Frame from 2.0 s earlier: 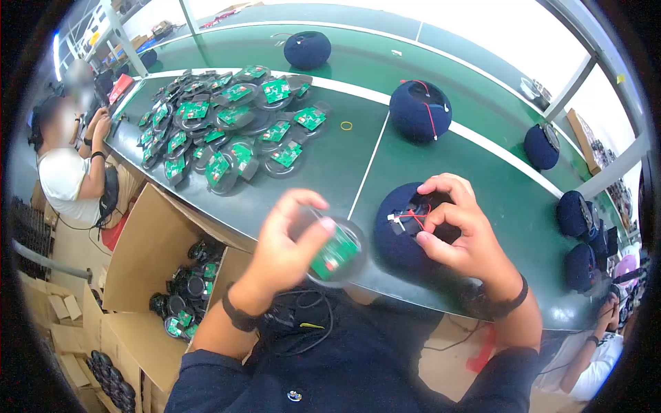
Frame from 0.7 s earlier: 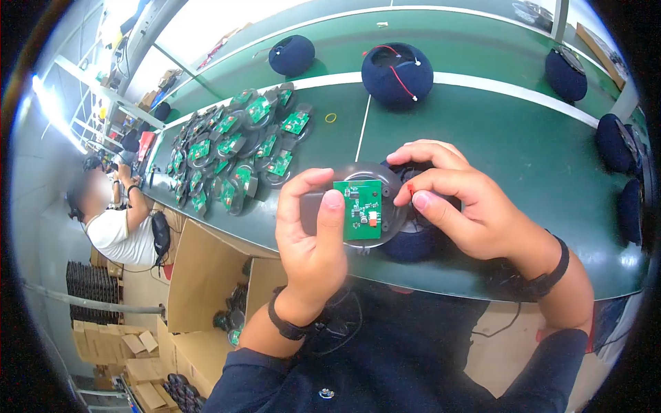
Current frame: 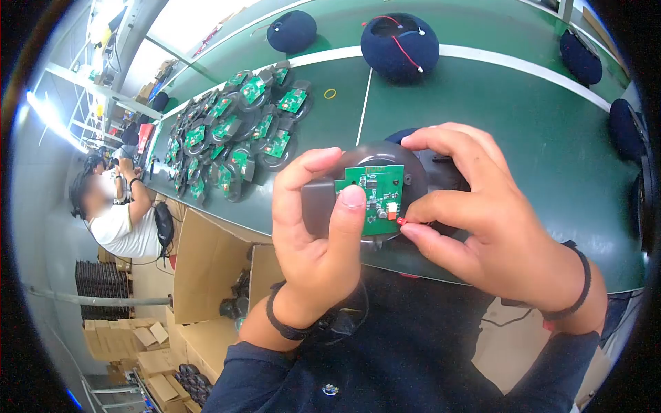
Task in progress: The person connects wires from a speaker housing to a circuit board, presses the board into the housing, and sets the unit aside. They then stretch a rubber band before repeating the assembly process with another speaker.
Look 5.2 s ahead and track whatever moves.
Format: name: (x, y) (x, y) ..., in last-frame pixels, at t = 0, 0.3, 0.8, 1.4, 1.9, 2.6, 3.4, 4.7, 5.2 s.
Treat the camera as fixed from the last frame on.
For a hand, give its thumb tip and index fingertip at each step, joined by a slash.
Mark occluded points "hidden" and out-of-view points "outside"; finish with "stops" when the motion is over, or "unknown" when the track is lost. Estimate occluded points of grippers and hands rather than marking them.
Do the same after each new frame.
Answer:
navy round speaker housing: (426, 176) (432, 171) (450, 177) (435, 199) (427, 197) (425, 195) (399, 180) (414, 198) (418, 203)
round cover with green circuit board: (374, 196) (394, 199) (404, 189) (392, 173) (389, 174) (375, 184) (374, 219) (350, 196) (357, 188)
left hand: (353, 192)/(327, 153) (380, 194)/(353, 146) (389, 183)/(362, 129) (380, 160)/(354, 111) (377, 166)/(353, 124) (355, 173)/(328, 133) (356, 227)/(348, 191) (329, 196)/(313, 169) (347, 197)/(323, 165)
right hand: (423, 232)/(423, 216) (438, 236)/(439, 218) (452, 222)/(460, 214) (432, 204)/(433, 192) (430, 201)/(433, 188) (437, 154)/(426, 136) (416, 197)/(412, 193) (403, 207)/(402, 197) (404, 205)/(408, 192)

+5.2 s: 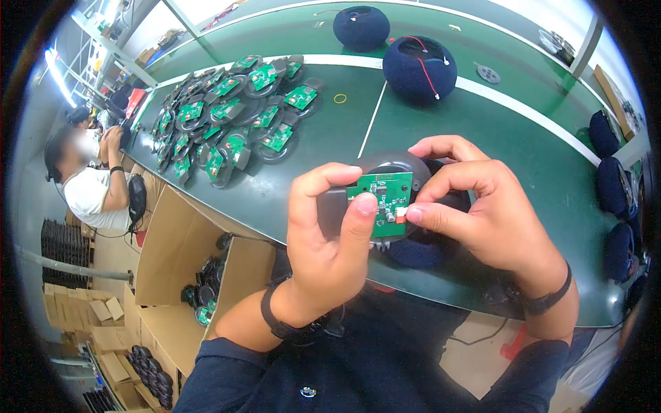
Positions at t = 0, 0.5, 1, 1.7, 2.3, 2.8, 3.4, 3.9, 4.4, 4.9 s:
round cover with green circuit board: (384, 200) (403, 192) (413, 188) (429, 218) (401, 180) (397, 179) (448, 202) (433, 200) (446, 212) (443, 214)
small black plastic disc: hidden hidden hidden hidden hidden hidden (448, 199) (433, 198) (446, 212) (443, 215)
left hand: (373, 207)/(353, 171) (381, 185)/(365, 146) (384, 174)/(373, 141) (376, 219)/(366, 157) (364, 173)/(360, 122) (367, 169)/(363, 122) (393, 212)/(421, 201) (405, 201)/(418, 162) (427, 183)/(422, 175) (422, 176)/(415, 166)
right hand: (418, 222)/(422, 211) (455, 172)/(448, 178) (457, 140)/(438, 143) (543, 108)/(531, 85) (500, 112)/(490, 88) (487, 114)/(475, 92) (446, 236)/(425, 153) (416, 244)/(436, 154) (416, 240)/(440, 148) (409, 244)/(445, 123)

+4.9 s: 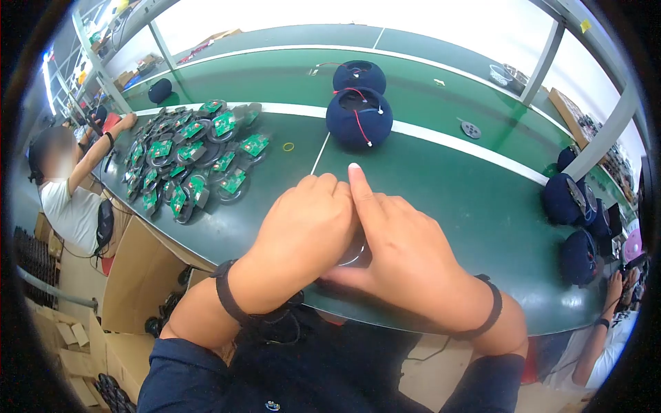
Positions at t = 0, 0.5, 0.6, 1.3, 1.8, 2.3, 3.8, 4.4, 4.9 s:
navy round speaker housing: (356, 258) (356, 254) (357, 253) (353, 252) (340, 269) (384, 233) (484, 114) stops
round cover with green circuit board: (353, 243) (354, 238) (355, 237) (364, 235) (341, 262) (388, 220) (486, 96) stops
navy round speaker housing: (359, 118) (359, 118) (359, 118) (359, 118) (359, 118) (356, 121) (373, 167) (327, 117) (347, 119)
navy round speaker housing: (358, 77) (358, 77) (358, 77) (358, 77) (358, 77) (358, 77) (381, 86) (394, 136) (316, 205)
small black plastic disc: (353, 244) (350, 247) (352, 246) (302, 90) (312, 90) stops
left hand: (345, 214)/(338, 206) (352, 219)/(342, 213) (347, 228)/(345, 210) (286, 80)/(282, 81) (303, 89)/(298, 91) (362, 95)/(357, 84) (356, 150)/(351, 128) (311, 108)/(299, 105) (264, 139)/(265, 132)
right hand: (333, 270)/(358, 169) (336, 271)/(364, 171) (338, 272)/(362, 175) (360, 279)/(364, 222) (334, 288)/(348, 231) (352, 246)/(374, 181) (395, 108)/(397, 82) (434, 171)/(439, 140) (353, 247)/(367, 172)

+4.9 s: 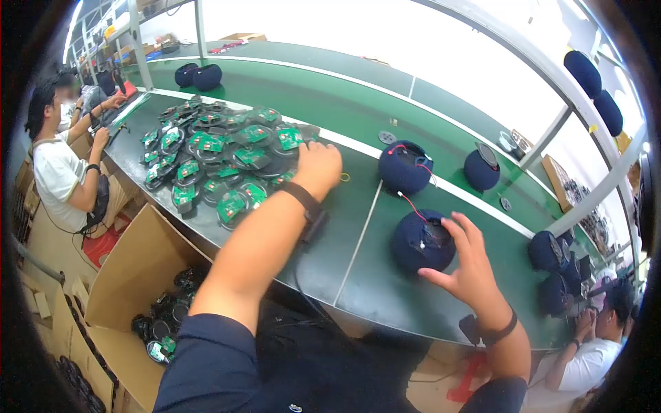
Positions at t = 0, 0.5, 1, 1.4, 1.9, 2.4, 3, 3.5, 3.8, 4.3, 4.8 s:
navy round speaker housing: (423, 242) (408, 256) (408, 263) (405, 262) (416, 261) (416, 261) (414, 259) (414, 261) (412, 262) stops
round cover with green circuit board: (292, 139) (356, 161) (383, 231) (368, 230) (398, 248) (401, 250) (404, 249) (403, 248) (405, 250) (387, 261) (402, 264)
left hand: (327, 165)/(326, 158) (362, 157)/(354, 143) (363, 217)/(357, 209) (353, 230)/(332, 209) (390, 258)/(377, 217) (397, 262)/(388, 223) (403, 258)/(388, 223) (403, 254)/(387, 216) (405, 254)/(392, 217) (384, 267)/(368, 235) (387, 269)/(376, 233)
right hand: (425, 273)/(447, 222) (415, 272)/(426, 253) (412, 260)/(418, 257) (410, 258)/(406, 248) (418, 270)/(421, 263) (423, 272)/(429, 264) (428, 275)/(429, 266) (426, 267)/(429, 260) (426, 270)/(428, 262) (441, 249)/(439, 247) (428, 238)/(419, 214)

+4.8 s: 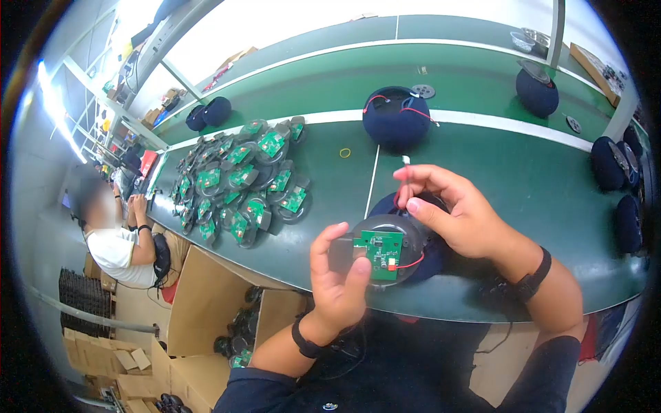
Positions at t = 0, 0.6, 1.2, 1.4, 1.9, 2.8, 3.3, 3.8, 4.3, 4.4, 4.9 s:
round cover with green circuit board: (382, 251) (365, 240) (384, 233) (386, 232) (387, 231) (391, 226) (391, 228) (369, 219) (371, 207) (371, 202) (416, 226)
left hand: (363, 261)/(336, 222) (348, 247)/(319, 209) (375, 255)/(341, 212) (374, 250)/(339, 210) (375, 244)/(343, 203) (381, 240)/(357, 197) (382, 244)/(358, 205) (355, 223)/(328, 191) (358, 211)/(334, 179) (358, 206)/(332, 175) (387, 257)/(396, 247)
right hand: (411, 209)/(395, 178) (416, 214)/(402, 205) (423, 253)/(421, 242) (426, 253)/(424, 242) (417, 242)/(421, 238) (414, 240)/(418, 237) (411, 240)/(412, 241) (423, 204)/(419, 197) (410, 263)/(407, 183) (407, 259)/(413, 177) (425, 265)/(416, 202)

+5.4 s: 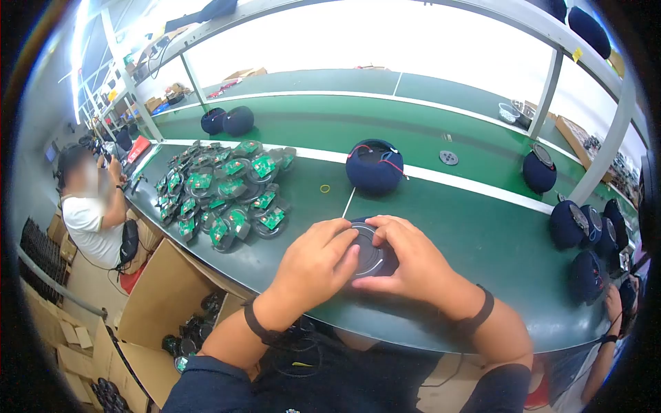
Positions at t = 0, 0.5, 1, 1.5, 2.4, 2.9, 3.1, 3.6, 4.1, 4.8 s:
navy round speaker housing: (375, 166) (375, 166) (375, 166) (375, 166) (375, 166) (375, 166) (375, 166) (375, 166) (375, 166) (368, 178)
navy round speaker housing: (370, 260) (368, 258) (367, 256) (369, 255) (368, 256) (388, 228) (418, 205) (420, 171) (421, 146) (422, 138)
round cover with green circuit board: (364, 249) (358, 248) (356, 244) (359, 245) (364, 246) (386, 209) (419, 187) (422, 153) (423, 129) (421, 124)
small black plastic disc: (362, 249) (360, 248) (357, 244) (361, 244) (363, 249) (328, 118) (338, 128) (342, 140) stops
left hand: (353, 251)/(353, 232) (352, 238)/(350, 227) (359, 261)/(352, 232) (360, 244)/(355, 225) (358, 239)/(366, 222) (320, 131)/(320, 123) (331, 128)/(331, 126) (330, 140)/(327, 139) (231, 294)/(391, 329) (128, 369)/outside
right hand: (362, 283)/(377, 240) (356, 282)/(369, 221) (355, 280)/(374, 209) (355, 281)/(373, 210) (354, 280)/(366, 224) (383, 239)/(405, 197) (413, 211)/(438, 178) unknown

